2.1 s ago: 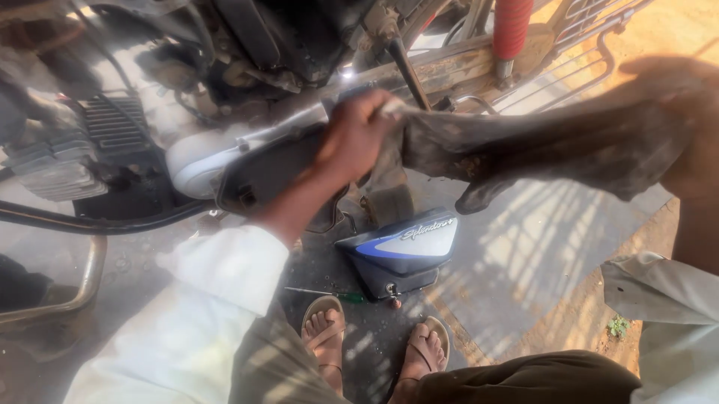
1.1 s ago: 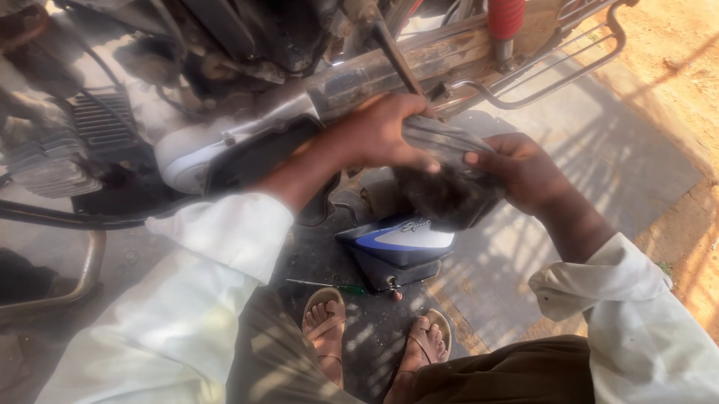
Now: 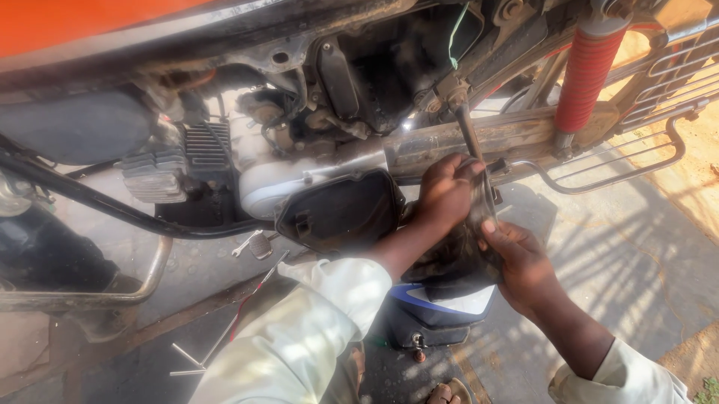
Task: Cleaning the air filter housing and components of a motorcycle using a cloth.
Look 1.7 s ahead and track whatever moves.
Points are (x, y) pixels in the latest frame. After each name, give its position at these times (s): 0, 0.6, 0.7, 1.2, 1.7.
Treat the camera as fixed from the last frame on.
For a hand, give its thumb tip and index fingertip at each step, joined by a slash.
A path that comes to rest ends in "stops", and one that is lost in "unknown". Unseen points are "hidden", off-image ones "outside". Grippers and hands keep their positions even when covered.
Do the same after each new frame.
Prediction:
dirty dark cloth rag: (455, 249) (483, 250) (524, 226) (647, 236) (513, 190)
left hand: (479, 163)/(481, 171) (523, 157)/(521, 163) (538, 140)/(540, 147) (614, 204)/(598, 199) (503, 206)/(499, 187)
right hand: (491, 226)/(477, 244) (521, 266)/(530, 284) (549, 260)/(569, 233) (671, 205)/(625, 192) (501, 229)/(510, 176)

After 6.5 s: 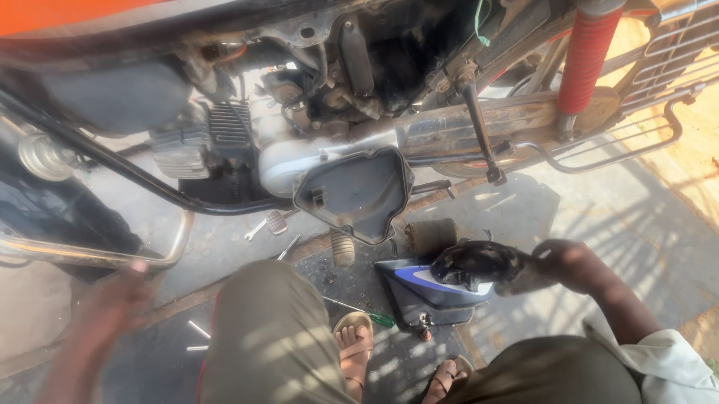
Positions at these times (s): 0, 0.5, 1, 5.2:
dirty dark cloth rag: (489, 267) (499, 254) (399, 169) (416, 113)
left hand: (140, 267)/(144, 282) (239, 372)/(258, 377) unknown
right hand: (535, 270)/(530, 257) (553, 231)/(546, 220) (419, 114)/(413, 104) (406, 41)/(391, 9)

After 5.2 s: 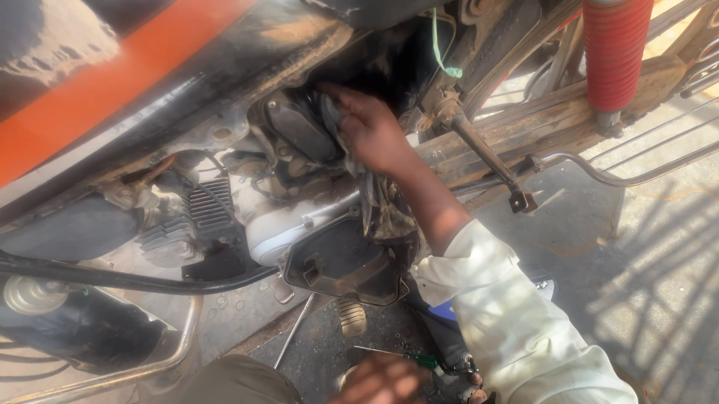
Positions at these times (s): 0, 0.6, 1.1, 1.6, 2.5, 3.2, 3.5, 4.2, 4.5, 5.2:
dirty dark cloth rag: (380, 196) (378, 190) (390, 204) (382, 204) (395, 218) (395, 214) (383, 221) (385, 207) (387, 203) (391, 219)
left hand: (412, 386)/(416, 376) (312, 141)/(313, 106) (319, 148)/(317, 107) (314, 189)/(317, 158) (308, 149)/(340, 114) (317, 185)/(304, 175) (332, 186)/(321, 166) (315, 177)/(305, 159) (311, 171)/(307, 165) (311, 179)/(301, 167)
right hand: (344, 121)/(320, 83) (346, 112)/(329, 79) (341, 130)/(329, 89) (342, 136)/(330, 91) (356, 183)/(349, 112) (358, 177)/(343, 103) (348, 181)/(333, 106) (344, 167)/(326, 83) (338, 169)/(326, 89) (337, 176)/(319, 98)

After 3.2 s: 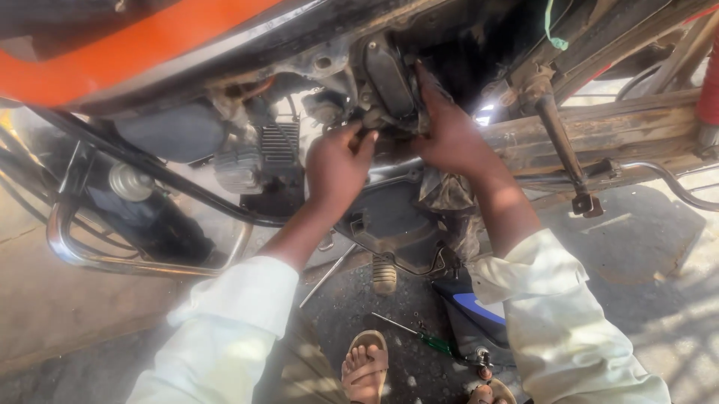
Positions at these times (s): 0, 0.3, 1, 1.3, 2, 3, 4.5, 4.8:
dirty dark cloth rag: (444, 189) (431, 191) (437, 176) (439, 174) (440, 189) (433, 160) (438, 178) (430, 152)
left hand: (375, 141)/(364, 129) (389, 144)/(384, 121) (375, 130)/(370, 111) (373, 123)/(371, 116) (371, 132)/(364, 117) (375, 129)/(390, 71) (402, 56)/(386, 63) (376, 69)/(367, 61)
right hand: (416, 142)/(422, 62) (406, 144)/(412, 63) (406, 127)/(411, 36) (400, 129)/(408, 44) (397, 132)/(400, 48) (413, 86)/(411, 29) (432, 101)/(438, 73) (423, 87)/(434, 32)

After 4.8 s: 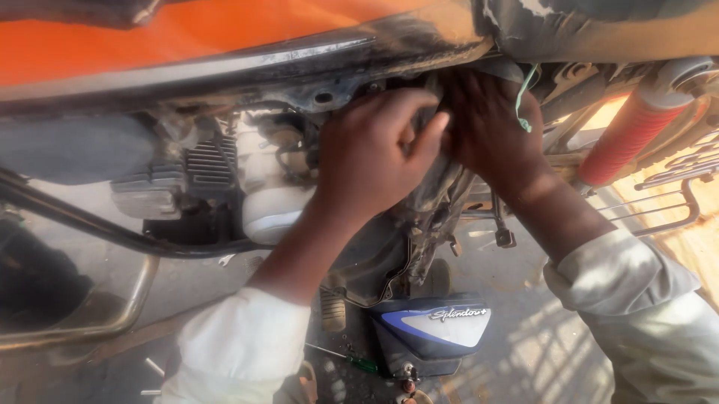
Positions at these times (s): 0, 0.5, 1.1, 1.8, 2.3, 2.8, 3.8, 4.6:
dirty dark cloth rag: (438, 191) (428, 200) (428, 213) (451, 184) (451, 173) (459, 175) (444, 211) (442, 184)
left hand: (444, 115)/(429, 103) (418, 84)/(419, 73) (416, 94)/(424, 71) (429, 98)/(442, 77) (426, 97)/(433, 80) (435, 107)/(444, 79) (424, 98)/(432, 75) (425, 100)/(432, 96)
right hand: (436, 125)/(454, 73) (423, 157)/(432, 125) (423, 120)/(437, 78) (459, 94)/(464, 57) (464, 109)/(463, 61) (482, 100)/(496, 60) (416, 142)/(428, 115) (436, 131)/(492, 66)

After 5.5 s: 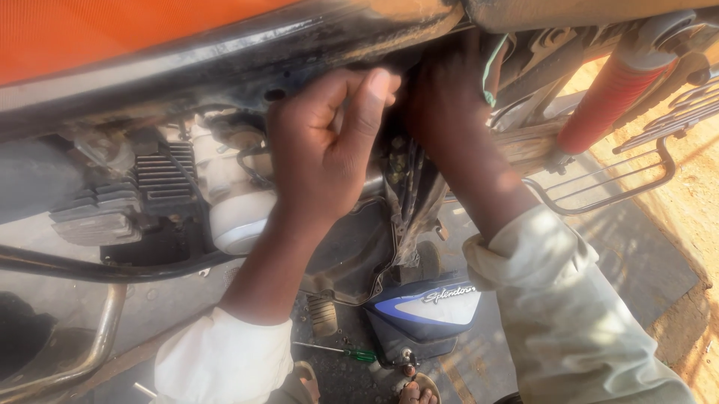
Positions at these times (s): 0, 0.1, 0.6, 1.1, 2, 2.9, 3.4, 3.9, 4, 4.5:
dirty dark cloth rag: (413, 180) (413, 176) (410, 171) (418, 166) (425, 159) (421, 192) (418, 216) (408, 213) (407, 209) hidden
left hand: (382, 84)/(390, 86) (380, 81)/(390, 81) (373, 75)/(393, 65) (373, 73)/(391, 83) (382, 93)/(399, 68) (367, 91)/(385, 94) (393, 87)/(401, 87) (403, 105)/(403, 99) (402, 103)/(405, 94) (405, 99)/(406, 99)
right hand: (400, 84)/(424, 48) (400, 79)/(428, 42) (392, 118)/(431, 32) (411, 133)/(444, 45) (418, 150)/(445, 38) (391, 151)/(418, 71) (379, 147)/(370, 124) (360, 90)/(339, 94) (368, 80)/(340, 87) (344, 88)/(344, 83)

